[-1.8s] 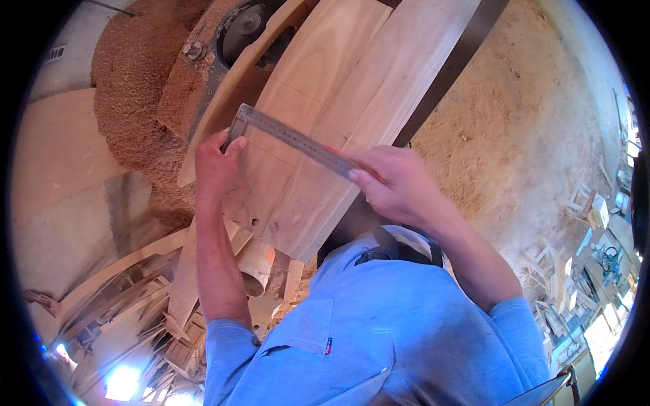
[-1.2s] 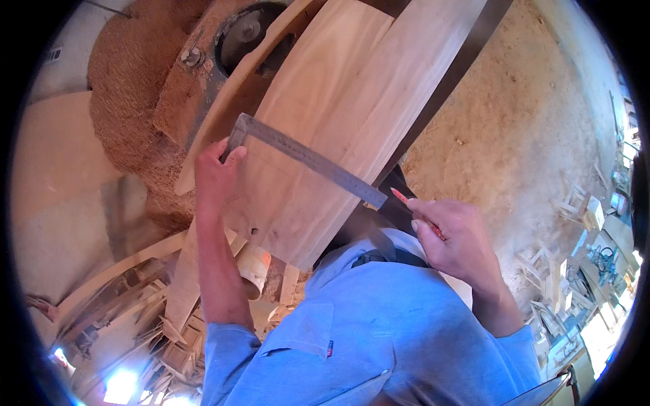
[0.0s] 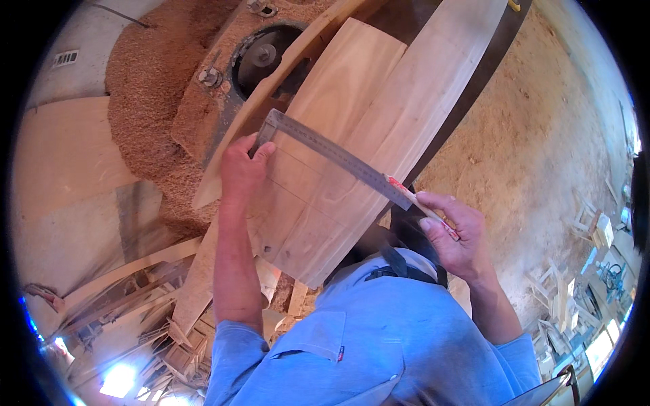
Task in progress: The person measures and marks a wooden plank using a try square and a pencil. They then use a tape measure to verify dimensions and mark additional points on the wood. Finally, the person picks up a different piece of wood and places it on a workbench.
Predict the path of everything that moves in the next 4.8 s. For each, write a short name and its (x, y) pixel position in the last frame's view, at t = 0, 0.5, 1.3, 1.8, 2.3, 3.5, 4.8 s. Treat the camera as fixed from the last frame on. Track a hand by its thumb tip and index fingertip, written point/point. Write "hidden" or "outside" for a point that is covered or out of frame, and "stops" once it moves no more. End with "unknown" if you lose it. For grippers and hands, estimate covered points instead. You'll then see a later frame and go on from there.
metal try square: (323, 146) (317, 142) (323, 148) (321, 146) (321, 149) (347, 159) (354, 140)
red pencil: (419, 205) (354, 151) (437, 210) (351, 151) (428, 217) (389, 129) (434, 40)
long pale wooden plank: (398, 127) (398, 127) (398, 127) (398, 127) (398, 127) (360, 184) (394, 119)
left hand: (273, 146)/(265, 141) (273, 146)/(265, 142) (270, 147)/(263, 139) (269, 146)/(261, 140) (263, 151)/(252, 144) (303, 244)/(265, 243) (293, 248)/(294, 230)
right hand: (427, 222)/(422, 199) (370, 170)/(354, 145) (454, 226)/(442, 210) (370, 163)/(351, 148) (445, 239)/(438, 222) (420, 165)/(391, 154) (447, 78)/(439, 59)

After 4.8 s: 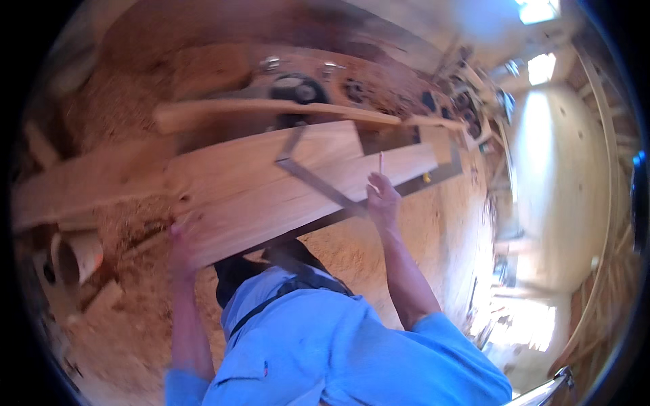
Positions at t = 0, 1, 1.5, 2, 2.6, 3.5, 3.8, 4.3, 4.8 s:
red pencil: (381, 167) (431, 173) (430, 166) (427, 154) (339, 190) (323, 190) (324, 189) (306, 187) (306, 194)
yellow tape measure: (427, 178) hidden hidden (419, 183) (342, 236) (324, 232) (327, 230) (310, 229) (305, 237)
long pale wooden plank: (315, 195) (313, 203) (310, 188) (310, 188) (290, 174) (290, 176) (283, 182) (277, 183) (279, 191)
left hand: (179, 228)/(185, 217) (174, 225)/(142, 226) (208, 209)/(178, 210) (222, 228)/(181, 224) (181, 226)/(183, 210) (192, 222)/(185, 212) (186, 227)/(184, 212) (191, 225)/(188, 208) (192, 233)/(190, 217)
right hand: (371, 189)/(375, 178) (423, 175)/(423, 169) (433, 181)/(440, 181) (420, 172)/(421, 160) (347, 229)/(343, 206) (334, 226)/(330, 201) (337, 224)/(331, 201) (325, 226)/(316, 200) (319, 235)/(316, 206)

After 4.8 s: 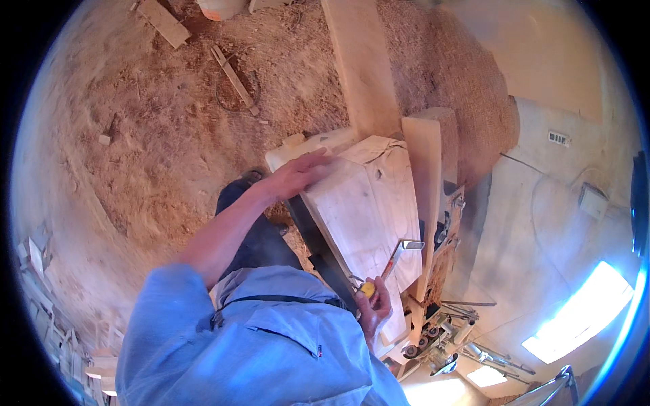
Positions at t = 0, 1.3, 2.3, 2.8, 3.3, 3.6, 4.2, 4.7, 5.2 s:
red pencil: (388, 270) (385, 301) (373, 306) (359, 318) (343, 327) (345, 319) (365, 286) (376, 283) (381, 286)
yellow tape measure: (367, 289) (364, 316) (349, 318) (336, 325) (322, 331) (326, 324) (338, 295) (352, 293) (360, 304)
long pale wooden plank: (353, 231) (355, 244) (361, 244) (371, 259) (371, 266) (371, 263) (362, 261) stops
left hand: (324, 167)/(327, 155) (299, 114)/(291, 100) (329, 162)/(331, 146) (341, 171)/(342, 138) (347, 167)/(341, 131) (345, 176)/(340, 144) (321, 229)/(349, 187) (365, 265)/(375, 232) (373, 283)/(375, 251)
right hand: (360, 294)/(376, 280) (356, 318)/(372, 307) (342, 322)/(360, 311) (330, 329)/(347, 318) (318, 334)/(332, 325) (322, 327)/(336, 319) (332, 296)/(349, 287) (344, 294)/(361, 283) (357, 304)/(361, 296)

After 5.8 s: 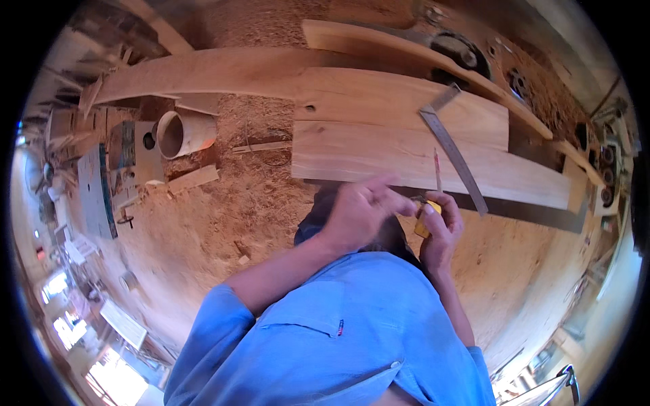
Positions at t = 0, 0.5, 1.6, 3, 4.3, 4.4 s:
red pencil: (438, 173) (417, 153) (362, 249) (458, 214) hidden hidden
yellow tape measure: (428, 217) (396, 188) (367, 277) (446, 234) (541, 221) (541, 218)
long pale wooden plank: (432, 164) (432, 164) (432, 164) (432, 164) (453, 161) (451, 160)
left hand: (398, 206)/(401, 184) (394, 214)/(397, 174) (355, 276)/(361, 258) (306, 190)/(305, 178) (276, 143)/(285, 135) (274, 143)/(282, 135)
right hand: (430, 207)/(430, 196) (392, 214)/(412, 170) (360, 284)/(364, 262) (443, 235)/(444, 233) (552, 217)/(550, 214) (554, 213)/(551, 211)

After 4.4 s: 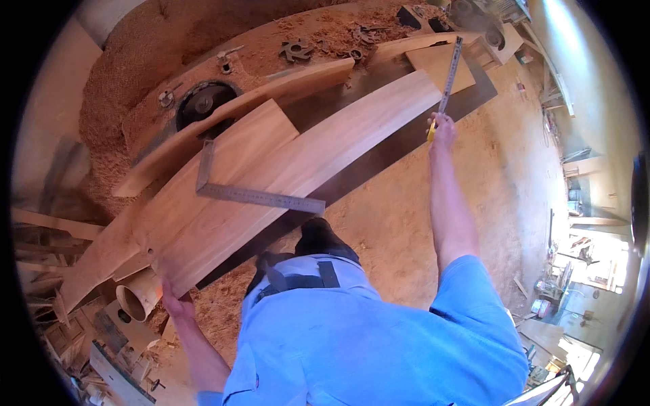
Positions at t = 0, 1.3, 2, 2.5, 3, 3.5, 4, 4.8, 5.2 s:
metal try square: (245, 195) (245, 195) (245, 195) (274, 216) (267, 285) (268, 284) (272, 266) (278, 257) (279, 258)
red pencil: hidden hidden hidden (334, 127) (305, 249) (304, 282) (330, 269) (308, 297) (311, 288)
yellow tape measure: (433, 130) (462, 121) (440, 117) (342, 153) (350, 162) stops
long pale wooden plank: (300, 171) (295, 206) (288, 218) stops
left hand: (163, 280)/(167, 269) (179, 296)/(181, 290) (198, 258)/(184, 256) (236, 185)/(221, 159) (240, 281)/(227, 273) (248, 330)/(230, 302) (240, 274)/(232, 274) (245, 267)/(238, 268) (248, 268)/(241, 267)
right hand: (440, 114)/(436, 114) (463, 106)/(458, 105) (435, 111)/(434, 107) (339, 152)/(340, 143) (302, 275)/(302, 271) (298, 304)/(299, 301) (313, 288)/(316, 280) (304, 302)/(302, 300) (314, 290)/(310, 286)

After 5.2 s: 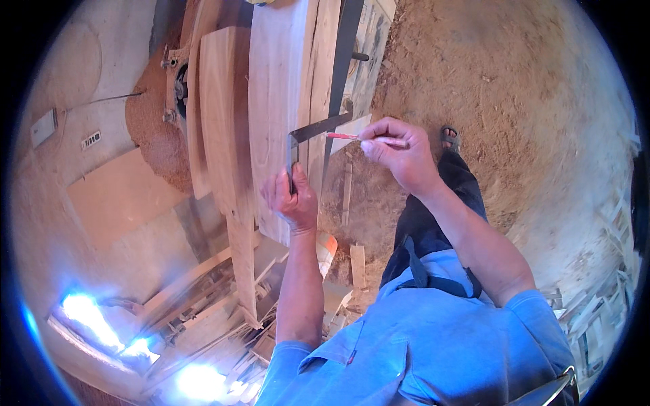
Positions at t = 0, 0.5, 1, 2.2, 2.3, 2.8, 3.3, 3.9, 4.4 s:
metal try square: (309, 131) (309, 130) (307, 130) (309, 129) (309, 129) (307, 129) (314, 137) (272, 122) (236, 153)
red pencil: (364, 139) (333, 122) (328, 123) (358, 116) (363, 116) (339, 119) (443, 142) (486, 110) outside
left hand: (298, 165)/(291, 169) (296, 164)/(291, 168) (296, 164)/(291, 170) (296, 165)/(291, 170) (295, 165)/(290, 171) (295, 165)/(291, 172) (282, 175)/(288, 184) (264, 184)/(272, 190) (253, 210)/(245, 191)
right hand: (367, 139)/(362, 138) (360, 110)/(351, 115) (357, 112)/(349, 115) (360, 108)/(358, 114) (359, 109)/(357, 114) (358, 111)/(353, 117) (469, 137)/(459, 140) (493, 85)/(477, 85) outside

